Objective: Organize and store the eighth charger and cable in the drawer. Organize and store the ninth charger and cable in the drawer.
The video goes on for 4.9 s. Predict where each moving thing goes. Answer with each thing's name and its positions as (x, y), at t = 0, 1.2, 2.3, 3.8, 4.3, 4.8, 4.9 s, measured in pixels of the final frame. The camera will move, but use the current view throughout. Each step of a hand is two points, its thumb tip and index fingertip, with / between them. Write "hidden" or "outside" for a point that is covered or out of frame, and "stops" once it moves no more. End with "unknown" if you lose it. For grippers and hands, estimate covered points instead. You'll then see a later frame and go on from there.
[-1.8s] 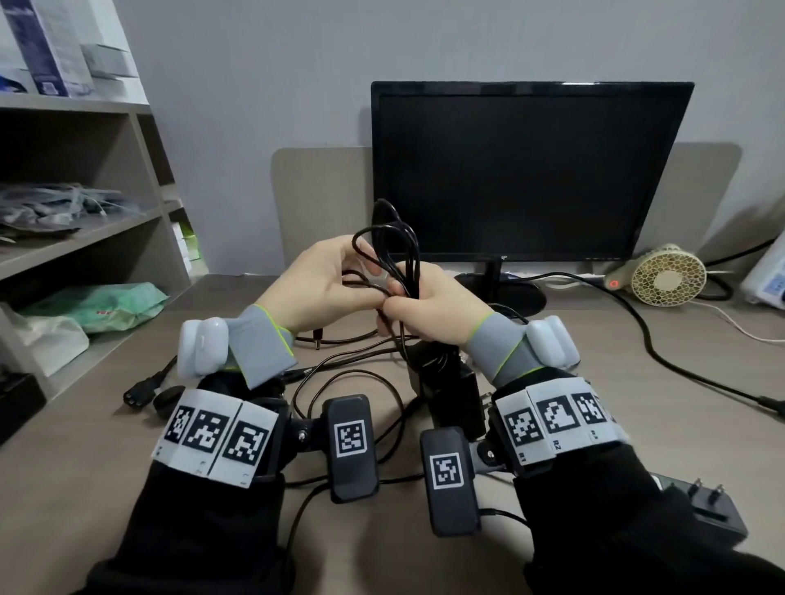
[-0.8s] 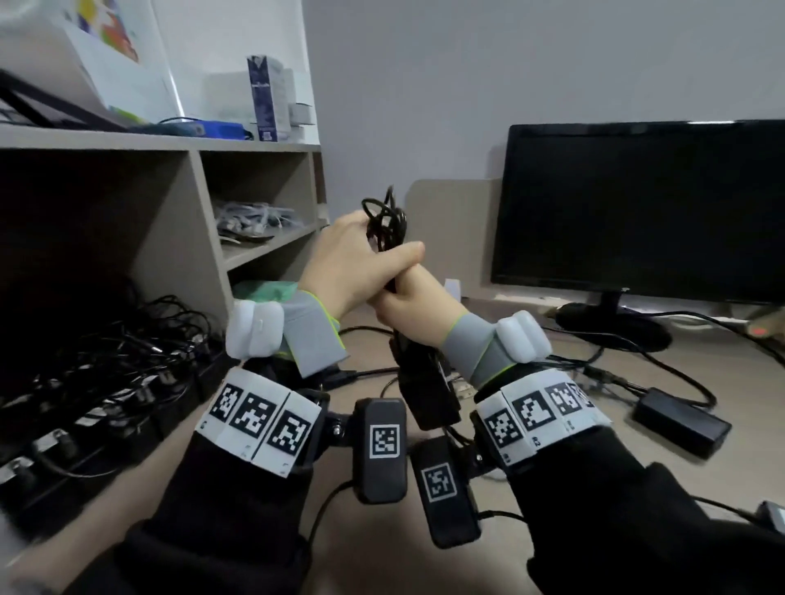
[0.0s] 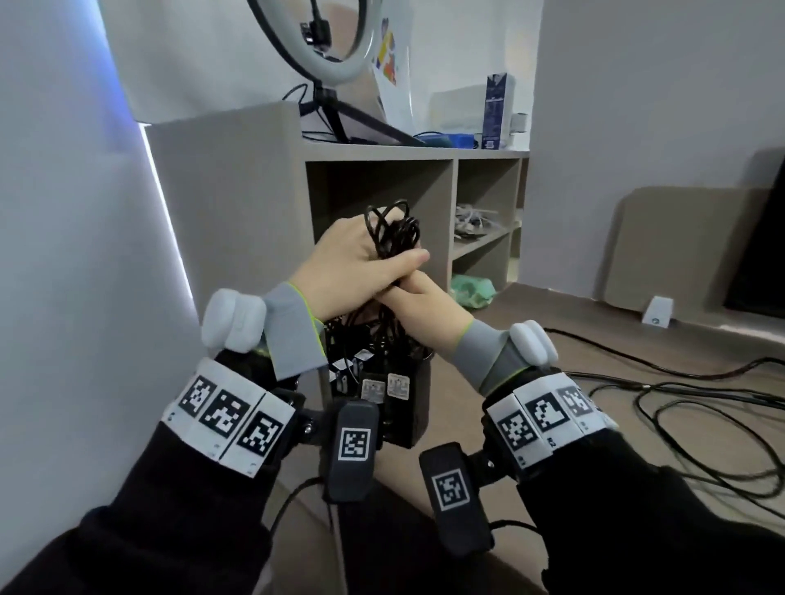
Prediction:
black chargers with bundled cables: (399, 362) (309, 430) (50, 555) (176, 549) (154, 563) (195, 534) (195, 534)
gray wooden drawer: hidden (284, 442) (120, 558) (146, 539) stops
left hand: (428, 252)/(408, 249) (281, 411)/(277, 418) (66, 545)/(58, 559) outside outside/(124, 586) (239, 456)/(237, 442) (309, 417)/(296, 410)
right hand: (364, 282)/(349, 281) (304, 298)/(304, 321) (74, 399)/(54, 418) (191, 484)/(254, 458) (167, 499)/(186, 490) (236, 414)/(226, 423) (301, 378)/(289, 405)

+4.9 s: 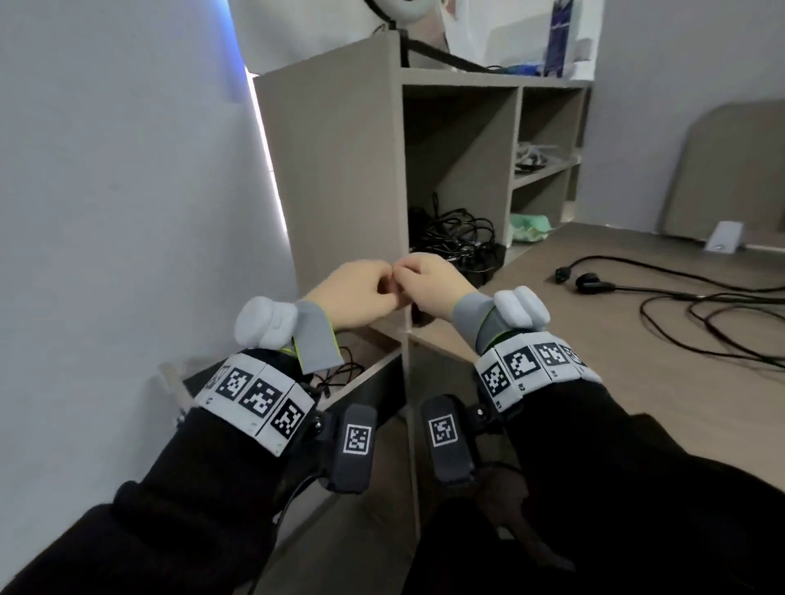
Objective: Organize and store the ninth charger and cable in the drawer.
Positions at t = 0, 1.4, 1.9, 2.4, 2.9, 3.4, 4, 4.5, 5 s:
left hand: (410, 295)/(397, 295) outside outside outside outside outside outside outside outside
right hand: (400, 271)/(394, 289) outside outside outside outside outside outside outside outside

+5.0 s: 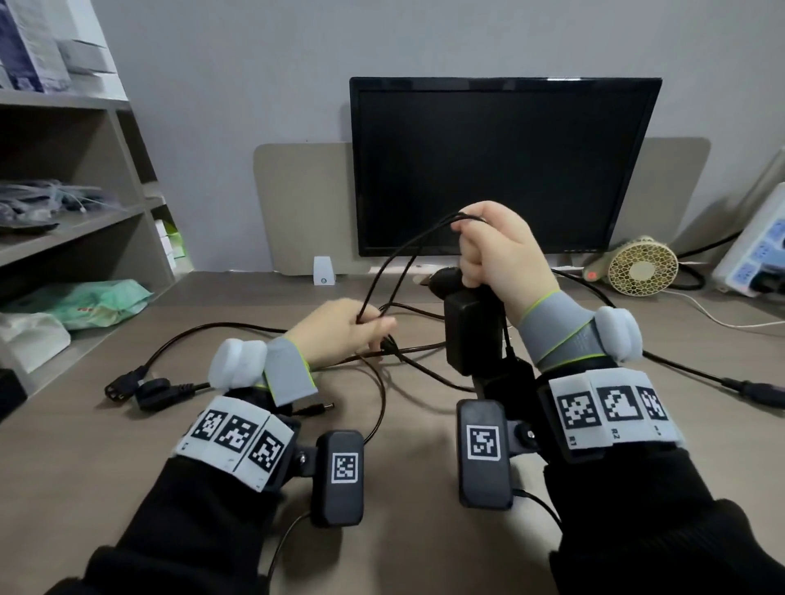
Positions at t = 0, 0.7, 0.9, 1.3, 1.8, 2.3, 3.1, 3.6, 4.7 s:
black chargers with long looped cables: (473, 329) (457, 353) (473, 342) (462, 358) (463, 348) (503, 335) (466, 337) (442, 367) (437, 359)
left hand: (394, 316)/(374, 347) (382, 246)/(387, 264) (381, 277)/(402, 275) (384, 266)/(386, 275) (411, 281)/(414, 234) (286, 252)/(258, 242) (433, 275)/(434, 248) (371, 253)/(374, 266) (410, 263)/(408, 302)
right hand: (462, 230)/(458, 230) (414, 251)/(421, 274) (452, 240)/(451, 254) (384, 266)/(402, 278) (416, 251)/(415, 257) (480, 231)/(485, 239) (426, 214)/(453, 259) (420, 257)/(436, 284) (402, 236)/(386, 265)

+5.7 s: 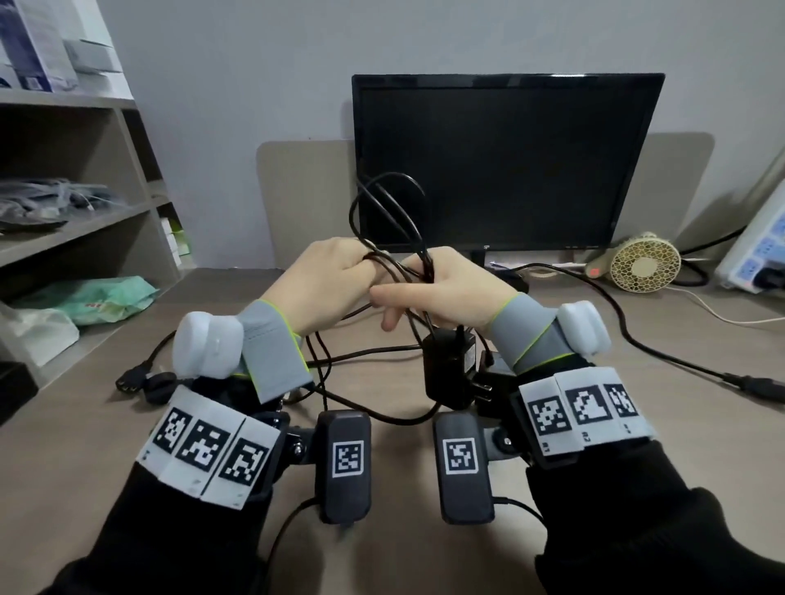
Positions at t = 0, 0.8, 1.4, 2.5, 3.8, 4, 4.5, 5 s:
black chargers with long looped cables: (450, 358) (444, 355) (455, 328) (395, 334) hidden hidden hidden hidden
left hand: (380, 258)/(381, 292) (376, 201)/(394, 246) (440, 324)/(430, 273) (408, 348)/(379, 314) unknown
right hand: (370, 288)/(383, 309) (354, 286)/(366, 290) (439, 191)/(420, 241) (383, 199)/(375, 237) unknown

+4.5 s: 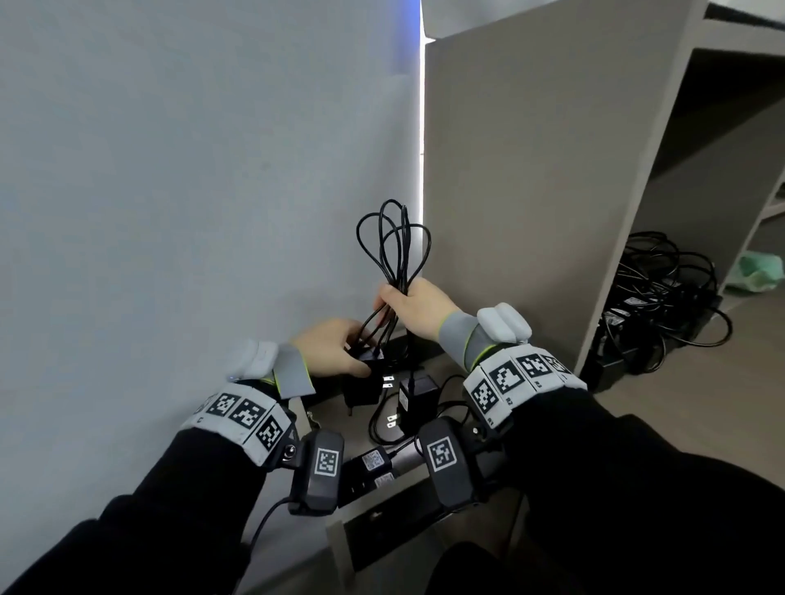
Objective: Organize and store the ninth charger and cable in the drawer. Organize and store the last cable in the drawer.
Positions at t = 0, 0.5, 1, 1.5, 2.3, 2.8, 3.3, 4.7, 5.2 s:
black chargers with long looped cables: (389, 356) (405, 355) (367, 349) (345, 378) (370, 414) (402, 403) (392, 390) (357, 402) (363, 421)
left hand: (371, 371)/(374, 347) (386, 359)/(374, 338) (401, 370)/(391, 328) (370, 375)/(367, 356) (395, 412)/(371, 400) (406, 451)/(393, 418) (375, 386)/(367, 365) (352, 399)/(350, 368) (359, 409)/(365, 404)
right hand: (379, 287)/(372, 314) (399, 263)/(388, 287) (342, 267)/(331, 287) (371, 275)/(365, 299) (347, 360)/(368, 351) (387, 350)/(390, 357) (413, 329)/(400, 338) (394, 344)/(412, 374) (383, 366)/(401, 401)

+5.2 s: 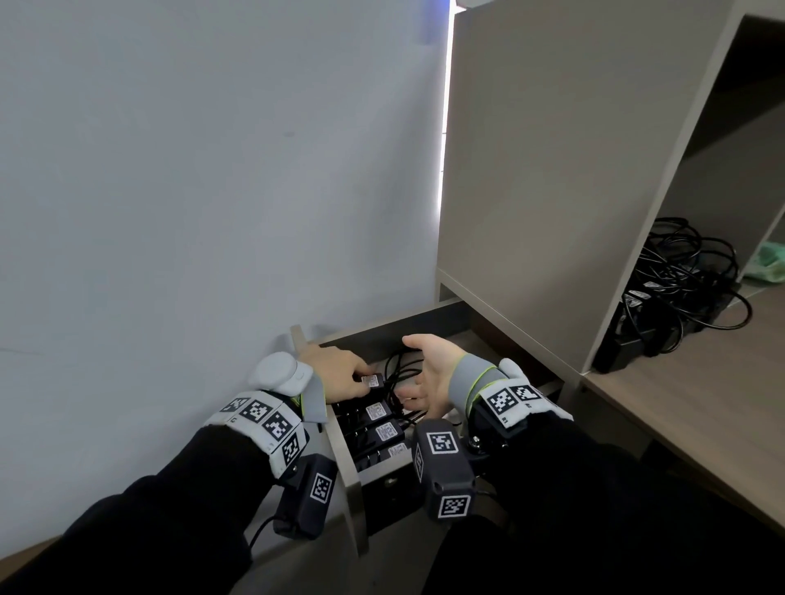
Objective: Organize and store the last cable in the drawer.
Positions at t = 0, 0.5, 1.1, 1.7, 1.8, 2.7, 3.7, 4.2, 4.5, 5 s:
left hand: (375, 382)/(379, 378) (372, 370)/(379, 362) outside outside outside outside outside unknown
right hand: (399, 340)/(414, 377) (420, 308)/(418, 320) outside outside outside unknown

